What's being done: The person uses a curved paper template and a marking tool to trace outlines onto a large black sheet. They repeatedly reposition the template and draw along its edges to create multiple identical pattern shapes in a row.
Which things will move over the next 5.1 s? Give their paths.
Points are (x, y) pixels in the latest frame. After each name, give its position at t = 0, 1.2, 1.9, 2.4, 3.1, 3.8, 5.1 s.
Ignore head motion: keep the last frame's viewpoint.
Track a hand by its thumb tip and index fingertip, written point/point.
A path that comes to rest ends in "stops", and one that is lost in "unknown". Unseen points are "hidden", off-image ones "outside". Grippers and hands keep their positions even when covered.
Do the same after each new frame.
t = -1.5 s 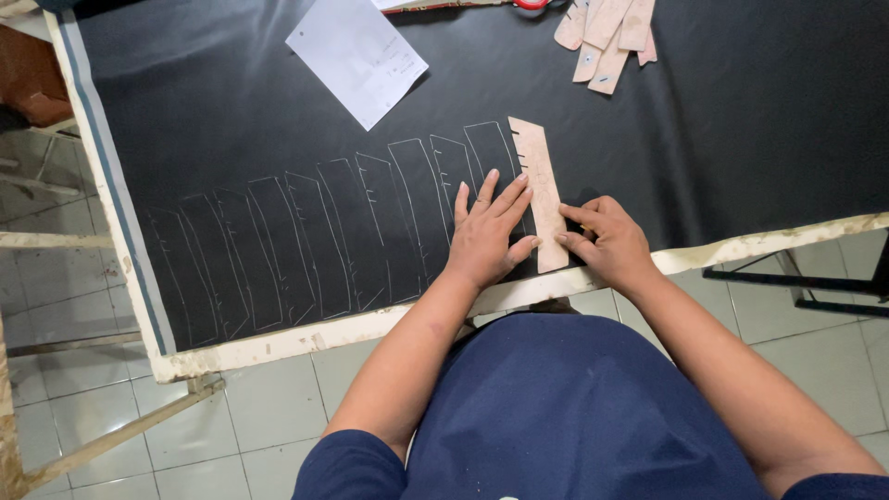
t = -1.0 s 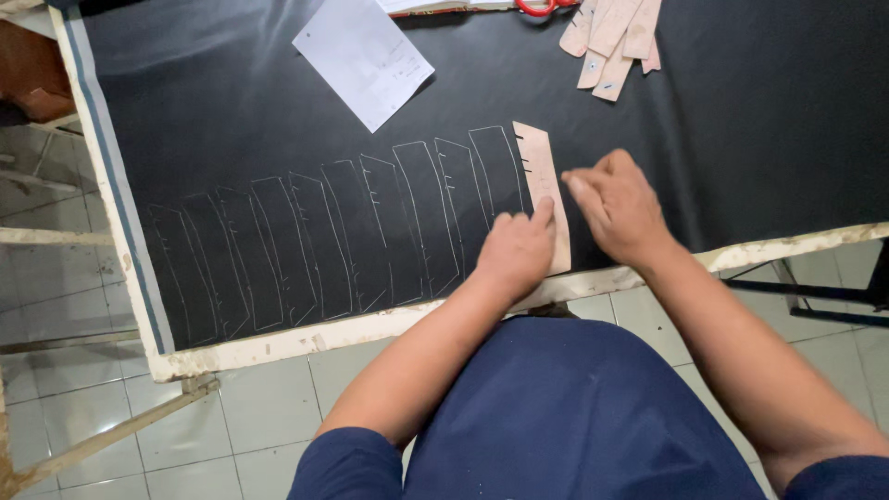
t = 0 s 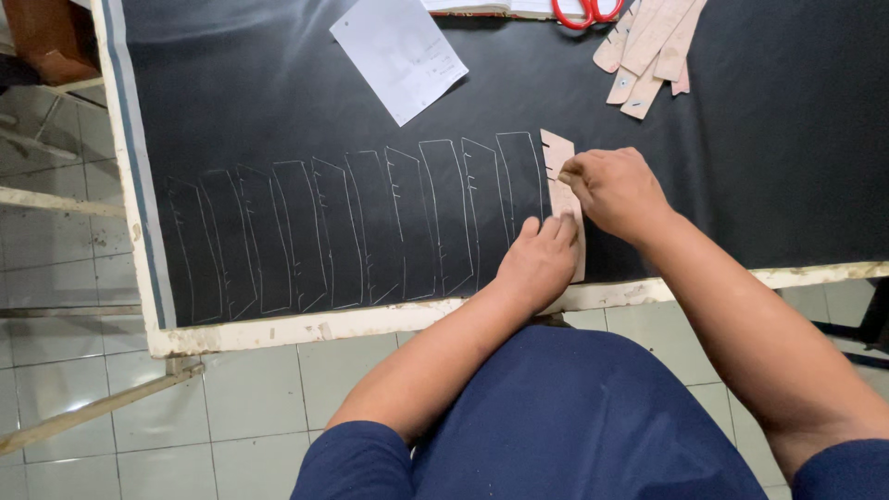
thin marking tool: (564, 176) (558, 134) (583, 143) (593, 239) (591, 285) (565, 289) (611, 246)
left hand: (568, 254)/(570, 236) (565, 254)/(572, 240) (565, 253)/(571, 236) (563, 263)/(570, 231) (555, 266)/(565, 233) (537, 239)/(559, 235) (549, 267)/(553, 230)
right hand: (561, 174)/(565, 172) (555, 138)/(559, 135) (579, 138)/(583, 136) (594, 247)/(597, 240) (597, 290)/(596, 284) (572, 299)/(572, 292) (617, 250)/(609, 242)

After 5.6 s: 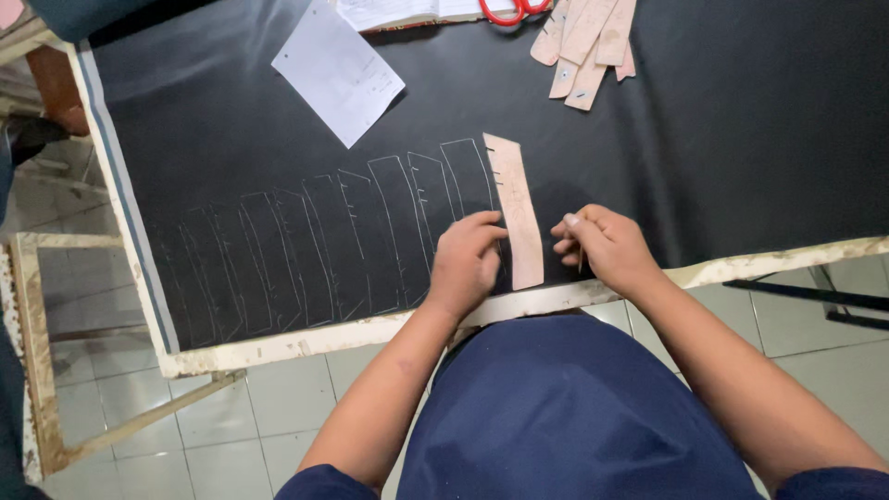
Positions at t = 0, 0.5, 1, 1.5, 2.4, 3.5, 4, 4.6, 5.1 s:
curved pink notched paper template: (520, 210) (537, 198) (565, 192) (561, 194) (560, 195) (560, 194) (562, 195) (566, 194) (573, 193)
thin marking tool: (581, 250) (570, 249) (585, 237) (599, 226) (599, 231) (600, 231) (600, 231) (591, 183) (562, 206)
left hand: (493, 245)/(503, 230) (530, 227)/(527, 216) (547, 240)/(533, 175) (555, 256)/(544, 191) (553, 255)/(543, 191) (555, 255)/(545, 193) (556, 254)/(546, 192) (567, 256)/(575, 230) (579, 250)/(583, 230)
right hand: (572, 217)/(559, 233) (567, 225)/(557, 241) (583, 223)/(583, 224) (584, 230)/(584, 212) (581, 247)/(580, 213) (583, 250)/(582, 215) (581, 249)/(581, 216) (593, 193)/(587, 187) (553, 196)/(560, 195)

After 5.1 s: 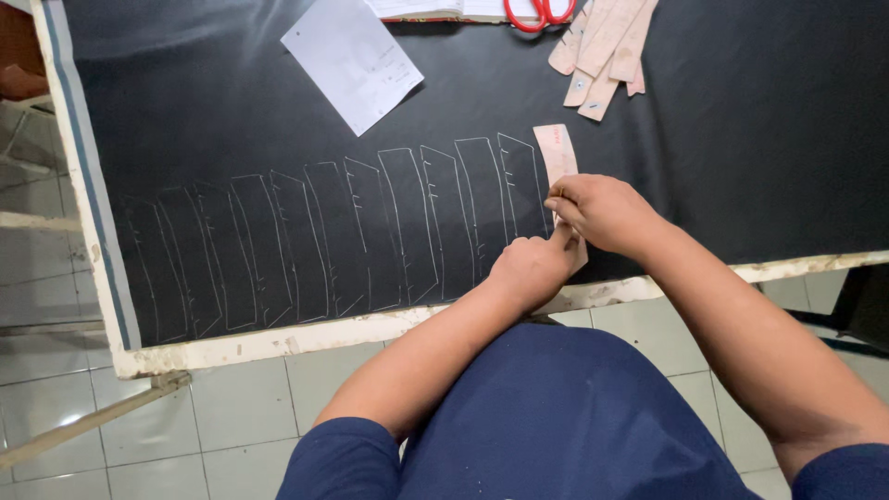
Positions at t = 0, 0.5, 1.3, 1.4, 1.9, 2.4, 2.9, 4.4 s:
thin marking tool: (556, 214) (559, 203) (544, 124) (544, 123) (574, 123) (595, 255) (596, 263) (572, 256)
left hand: (566, 257)/(570, 239) (566, 259)/(575, 239) (570, 257)/(576, 237) (568, 257)/(575, 237) (566, 255)/(576, 235) (562, 260)/(569, 240) (558, 269)/(565, 236) (541, 233)/(555, 235)
right hand: (549, 203)/(553, 204) (554, 195)/(561, 195) (542, 125)/(544, 121) (542, 123)/(544, 120) (576, 123)/(578, 119) (598, 260)/(599, 252) (601, 268)/(601, 262) (571, 257)/(574, 252)

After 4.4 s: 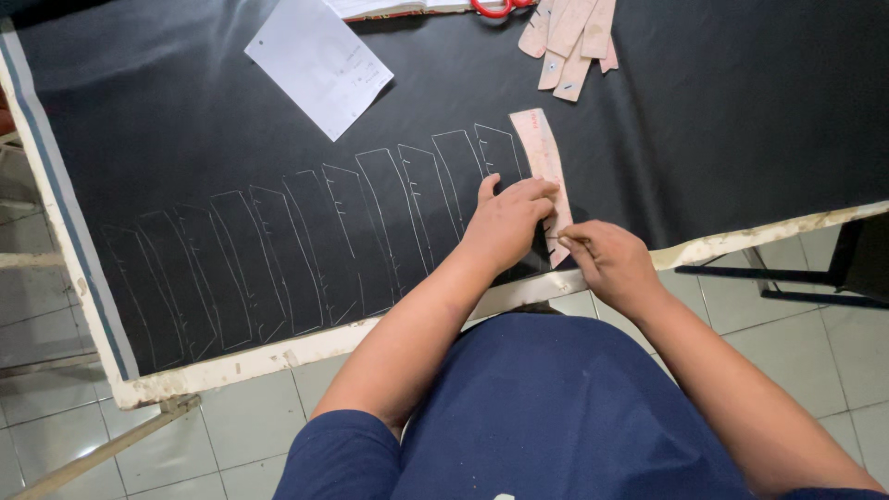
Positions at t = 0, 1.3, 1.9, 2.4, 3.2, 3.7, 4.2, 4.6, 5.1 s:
curved pink notched paper template: (549, 185) (548, 186) (543, 189) (543, 189) (543, 189) (543, 189) (542, 188) (513, 179) (577, 197)
thin marking tool: (564, 240) (595, 190) (737, 155) (843, 129) (748, 117) (724, 115) hidden hidden hidden
pile of pink paper templates: (571, 36) (571, 36) (571, 36) (571, 36) (571, 36) (571, 36) (571, 36) outside outside
left hand: (531, 220)/(545, 221) (505, 216)/(533, 185) (498, 232)/(489, 191) (502, 245)/(491, 201) (515, 233)/(504, 188) (542, 219)/(487, 173) (543, 229)/(502, 196) (495, 232)/(462, 201) (506, 201)/(507, 203)
right hand: (563, 242)/(566, 236) (601, 196)/(594, 190) (831, 129)/(874, 110) (829, 121)/(883, 100) (729, 117)/(757, 82) (705, 119)/(738, 80) (634, 165)/(631, 140) (553, 94)/(541, 63) (586, 173)/(578, 191)

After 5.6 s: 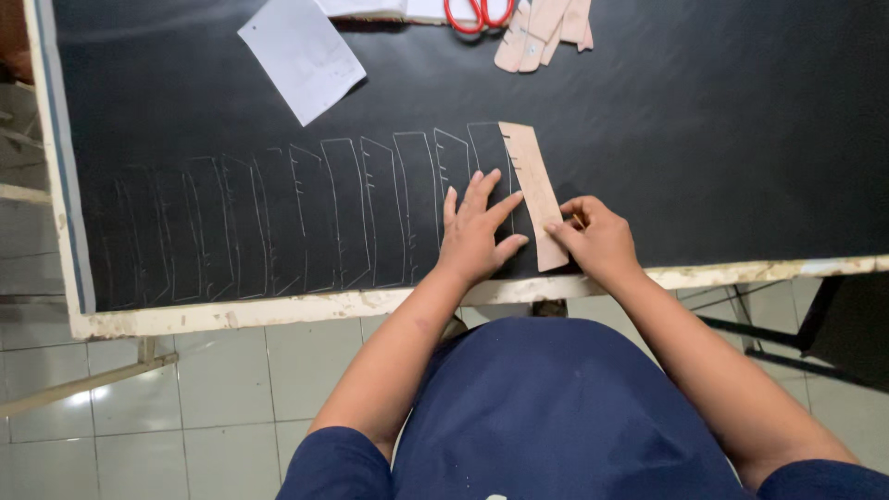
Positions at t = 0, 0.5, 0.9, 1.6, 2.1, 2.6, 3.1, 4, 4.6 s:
thin marking tool: (576, 221) (575, 231) (574, 232) (576, 235) (558, 217) (538, 197) (532, 157) (532, 136) (531, 116)
left hand: (523, 242)/(520, 194) (522, 240)/(521, 195) (522, 241)/(522, 197) (521, 240)/(523, 198) (529, 250)/(535, 219) (545, 244)/(540, 211) (545, 247)/(547, 240) (540, 246)/(549, 235) (543, 245)/(552, 229)
right hand: (551, 224)/(564, 212) (552, 241)/(553, 212) (551, 243)/(552, 213) (552, 245)/(553, 214) (554, 246)/(554, 217) (533, 186)/(538, 186) (526, 160)/(532, 158) (530, 136)/(536, 135) (527, 113)/(532, 110)

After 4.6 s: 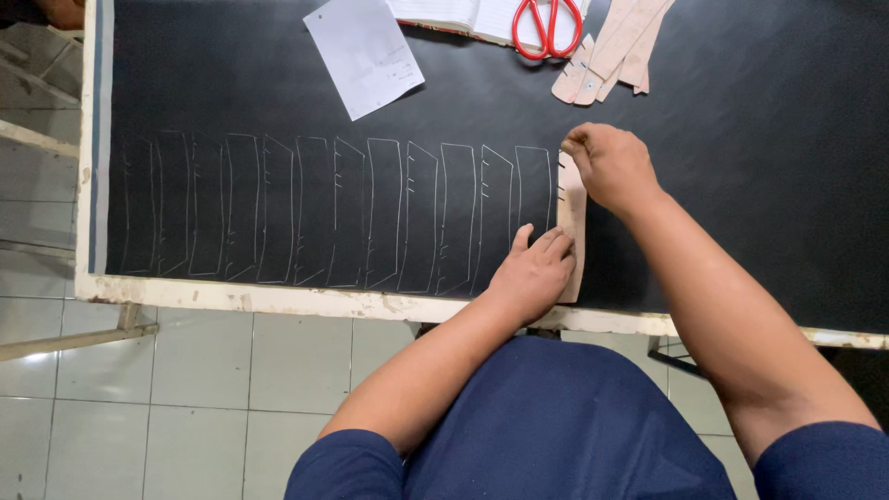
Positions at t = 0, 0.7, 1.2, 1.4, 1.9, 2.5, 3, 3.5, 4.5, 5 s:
curved pink notched paper template: (572, 224) (568, 224) (567, 224) (566, 225) (567, 226) (568, 226) (564, 225) (604, 259) (592, 226) (590, 226)
thin marking tool: (567, 146) (593, 182) (584, 300) (582, 304) (568, 307) (567, 250) (613, 295) (613, 288) (613, 275) (611, 276)
left hand: (559, 272)/(569, 258) (552, 271)/(564, 259) (552, 273)/(559, 259) (550, 279)/(566, 240) (550, 273)/(563, 247) (547, 242)/(559, 247) (550, 262)/(540, 247) (567, 232)/(573, 225) (569, 289)/(576, 227) (569, 287)/(577, 226)
right hand: (564, 142)/(569, 140) (594, 182)/(597, 180) (587, 307)/(590, 299) (588, 311)/(587, 305) (570, 314)/(571, 306) (564, 263)/(566, 258) (601, 275)/(583, 280) (643, 272)/(624, 289) (597, 280)/(603, 257) (594, 283)/(602, 256)

